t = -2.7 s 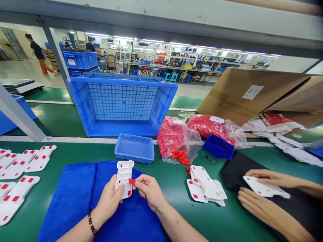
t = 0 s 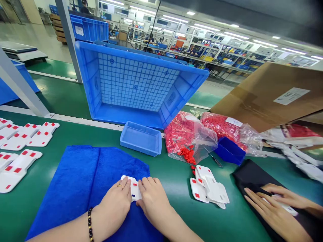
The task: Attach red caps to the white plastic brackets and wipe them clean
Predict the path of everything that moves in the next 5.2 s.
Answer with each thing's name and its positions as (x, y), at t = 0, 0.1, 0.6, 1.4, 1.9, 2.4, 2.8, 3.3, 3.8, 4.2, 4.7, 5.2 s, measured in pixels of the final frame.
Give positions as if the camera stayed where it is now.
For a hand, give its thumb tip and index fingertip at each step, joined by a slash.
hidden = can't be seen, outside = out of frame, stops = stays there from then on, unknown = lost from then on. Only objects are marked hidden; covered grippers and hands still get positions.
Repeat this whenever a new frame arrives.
white plastic bracket: (132, 188) (133, 188) (134, 188) (133, 178) (132, 183) (131, 181) (130, 183) (128, 183) (126, 184) (126, 185) (126, 187) (127, 188)
small red cap: hidden hidden hidden (129, 185) (129, 189) (129, 187) (127, 188) (126, 189) (121, 188) (121, 190) stops
small red cap: hidden hidden hidden hidden hidden (187, 150) (180, 150) (155, 139) (146, 144) (151, 142) (135, 176) (129, 181)
left hand: (125, 196)/(133, 188) (124, 195)/(133, 187) (127, 197)/(133, 188) (125, 171)/(125, 177) (125, 173)/(124, 176) (124, 171)/(124, 174) (121, 174)/(123, 175) (120, 173)/(122, 173) (123, 171)/(124, 173) (124, 170)/(123, 175) (124, 172)/(121, 176) (123, 173)/(120, 178)
right hand: (138, 201)/(138, 187) (138, 201)/(138, 187) (136, 203)/(138, 187) (176, 151)/(177, 149) (178, 153)/(177, 149) (184, 149)/(185, 146) (177, 149)/(179, 149) (155, 140)/(152, 140) (146, 142)/(146, 143) (151, 139)/(151, 140) (140, 173)/(138, 176) (133, 181)/(132, 185)

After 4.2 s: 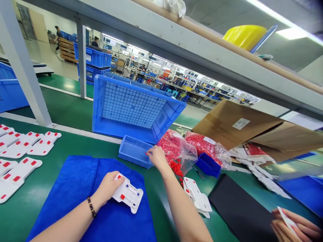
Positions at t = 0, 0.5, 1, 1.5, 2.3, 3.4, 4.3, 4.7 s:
white plastic bracket: (127, 192) (125, 195) (126, 196) (125, 198) (136, 201) (132, 207) (132, 205) (135, 192)
small red cap: (148, 154) (135, 184) (129, 189) (128, 190) hidden hidden hidden hidden
left hand: (126, 178)/(124, 183) (125, 180)/(122, 184) (124, 181)/(121, 186) (124, 183)/(122, 187) (128, 209)/(132, 198) (131, 213)/(135, 196) (131, 219)/(134, 196) (130, 197)/(132, 196)
right hand: (148, 152)/(148, 153) (140, 181)/(138, 184) (133, 189)/(132, 193) (131, 190)/(134, 192) (144, 187)/(145, 186) (140, 214)/(139, 199) (139, 215)/(138, 197) (154, 185)/(152, 178)

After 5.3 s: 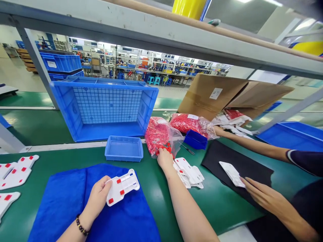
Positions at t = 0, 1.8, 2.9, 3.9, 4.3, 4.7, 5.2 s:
white plastic bracket: (122, 186) (115, 191) (113, 181) (110, 186) stops
small red cap: hidden hidden (142, 147) (133, 150) (133, 157) (143, 158) (141, 160)
right hand: (160, 153)/(160, 151) (150, 162)/(150, 162) (144, 147)/(143, 148) (135, 146)/(134, 148) (136, 158)/(134, 158) (146, 160)/(145, 159) (144, 161)/(143, 160)

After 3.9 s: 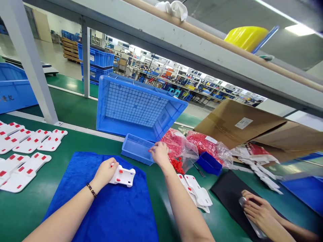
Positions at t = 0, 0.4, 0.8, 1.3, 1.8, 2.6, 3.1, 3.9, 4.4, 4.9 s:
white plastic bracket: (122, 175) (121, 177) (121, 177) (121, 176) (124, 172) (121, 177) (124, 187) (124, 188) (125, 186) (129, 183)
small red cap: (150, 151) (151, 158) (160, 162) (157, 162) (155, 166) (141, 184) (145, 181) (135, 188) hidden hidden
left hand: (118, 164)/(117, 168) (120, 164)/(119, 169) (121, 168)/(121, 164) (116, 182)/(120, 175) (124, 167)/(121, 171) (118, 165)/(119, 166) (125, 171)/(123, 171) (125, 172)/(123, 174) (127, 171)/(124, 173) (128, 194)/(131, 177)
right hand: (153, 148)/(151, 149) (154, 159)/(151, 158) (162, 164)/(161, 163) (161, 164)/(158, 163) (158, 167)/(157, 167) (144, 183)/(144, 185) (148, 183)/(148, 185) (137, 189)/(138, 190) (139, 186)/(136, 185) (143, 199)/(141, 179)

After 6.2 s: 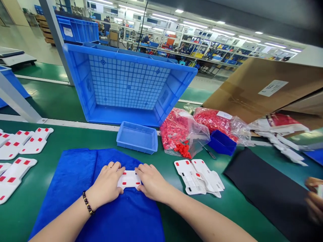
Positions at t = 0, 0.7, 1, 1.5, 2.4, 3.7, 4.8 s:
white plastic bracket: (128, 179) (127, 179) (128, 175) (123, 171) (120, 179) (119, 161) (122, 161)
small red cap: hidden hidden hidden hidden hidden (149, 137) (134, 152)
left hand: (121, 188)/(127, 169) (119, 192)/(125, 168) (119, 182)/(122, 169) (113, 163)/(116, 167) (115, 170)/(114, 175) (117, 164)/(118, 164) (122, 168)/(125, 163)
right hand: (138, 188)/(134, 171) (138, 189)/(134, 171) (173, 154)/(171, 156) (169, 147)/(169, 144) (164, 145)/(163, 147) (150, 136)/(150, 137) (137, 154)/(137, 155)

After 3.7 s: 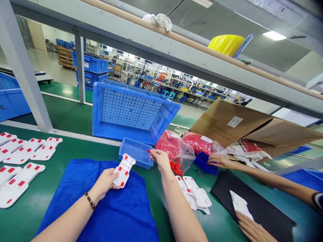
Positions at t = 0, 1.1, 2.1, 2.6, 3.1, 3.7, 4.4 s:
white plastic bracket: (123, 170) (126, 171) (129, 170) (131, 186) (131, 187) (132, 187) (133, 194)
small red cap: (149, 152) (137, 162) (136, 168) hidden hidden hidden hidden
left hand: (122, 173)/(122, 173) (127, 176)/(128, 173) (118, 177)/(126, 171) (123, 197)/(126, 179) (124, 196)/(128, 177) (124, 196)/(128, 178) (127, 202)/(132, 186)
right hand: (150, 150)/(150, 152) (140, 164)/(140, 166) (142, 169)/(142, 168) (139, 203)/(137, 179) (139, 198)/(137, 179) (141, 199)/(137, 179) (138, 205)/(135, 187)

